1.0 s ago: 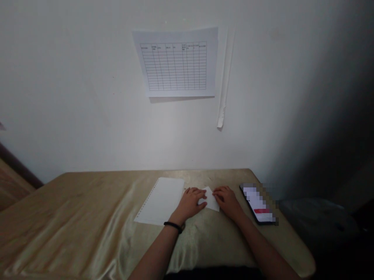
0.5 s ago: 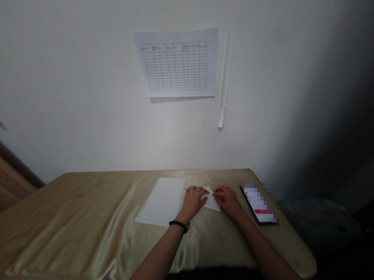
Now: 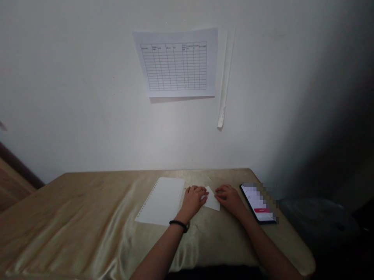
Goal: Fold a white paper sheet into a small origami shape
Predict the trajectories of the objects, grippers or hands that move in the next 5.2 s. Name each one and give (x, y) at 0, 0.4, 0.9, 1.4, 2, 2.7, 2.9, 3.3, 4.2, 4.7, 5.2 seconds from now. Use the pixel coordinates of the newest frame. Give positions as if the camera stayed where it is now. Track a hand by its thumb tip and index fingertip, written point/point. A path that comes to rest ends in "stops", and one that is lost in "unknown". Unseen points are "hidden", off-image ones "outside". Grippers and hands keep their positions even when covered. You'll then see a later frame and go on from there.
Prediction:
right hand: (217, 196)/(214, 197) (215, 193)/(213, 192) (211, 189)/(209, 187) (213, 189)/(211, 189) (218, 196)/(216, 196) (219, 198)/(217, 198) (220, 199)/(218, 200) (222, 200)/(219, 200) (222, 201)/(220, 202) (219, 196)/(217, 196) (211, 186)/(210, 185)

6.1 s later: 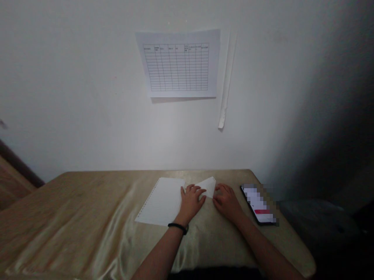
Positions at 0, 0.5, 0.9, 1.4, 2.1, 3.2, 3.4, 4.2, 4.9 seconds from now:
right hand: (215, 200)/(213, 202) (214, 198)/(211, 197) (213, 198)/(212, 198) (218, 188)/(218, 188) (220, 185)/(219, 186) (214, 195)/(213, 195) (212, 199)/(212, 198) (218, 194)/(214, 191) (215, 197)/(212, 199)

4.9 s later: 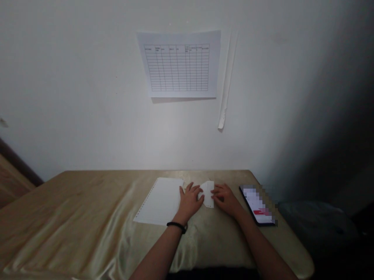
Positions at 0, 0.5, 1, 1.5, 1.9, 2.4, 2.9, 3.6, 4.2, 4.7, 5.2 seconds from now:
small folded white paper: (207, 194) (206, 197) (205, 196) (205, 196) (206, 197) (206, 199) (206, 199) (205, 199) (206, 199) (206, 201) (209, 204)
left hand: (203, 197)/(203, 193) (202, 200)/(207, 194) (205, 204)/(205, 195) (205, 201)/(205, 197) (206, 200)/(205, 198) (203, 196)/(204, 194) (203, 196)/(202, 195) (202, 195)/(203, 191) (204, 197)/(204, 196) (205, 202)/(204, 200) (206, 206)/(206, 198)

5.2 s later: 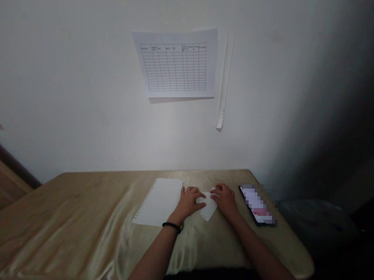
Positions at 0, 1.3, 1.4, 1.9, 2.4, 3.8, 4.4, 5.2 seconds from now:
right hand: (213, 196)/(211, 193) (214, 197)/(213, 197) (215, 196)/(214, 195) (217, 192)/(215, 188) (215, 194)/(214, 193) (214, 198)/(213, 199) (215, 199)/(213, 199) (215, 204)/(214, 204)

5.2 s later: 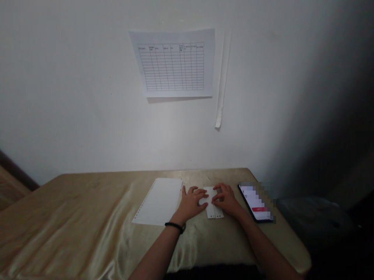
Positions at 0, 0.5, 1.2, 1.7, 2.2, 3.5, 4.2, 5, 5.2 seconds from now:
small folded white paper: (212, 202) (209, 196) stops

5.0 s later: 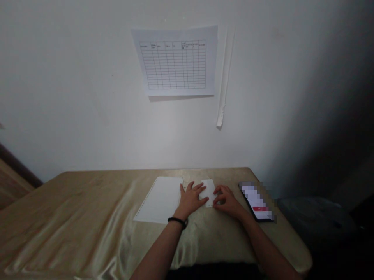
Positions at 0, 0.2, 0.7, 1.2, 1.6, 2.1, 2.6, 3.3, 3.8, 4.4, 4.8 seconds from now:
left hand: (208, 199)/(207, 187) (208, 199)/(207, 187) (208, 200)/(207, 187) (208, 203)/(208, 190) (209, 204)/(208, 191) (209, 204)/(208, 191) (209, 210)/(209, 194) (209, 210)/(209, 193) (209, 207)/(209, 193) stops
right hand: (215, 206)/(215, 206) (215, 206)/(214, 206) (214, 204)/(213, 204) (215, 200)/(214, 201) (213, 202)/(213, 202) (213, 192)/(212, 191) (214, 195)/(213, 195) (215, 188)/(212, 184) (214, 193)/(213, 194) (213, 196)/(212, 197) (214, 196)/(213, 196)

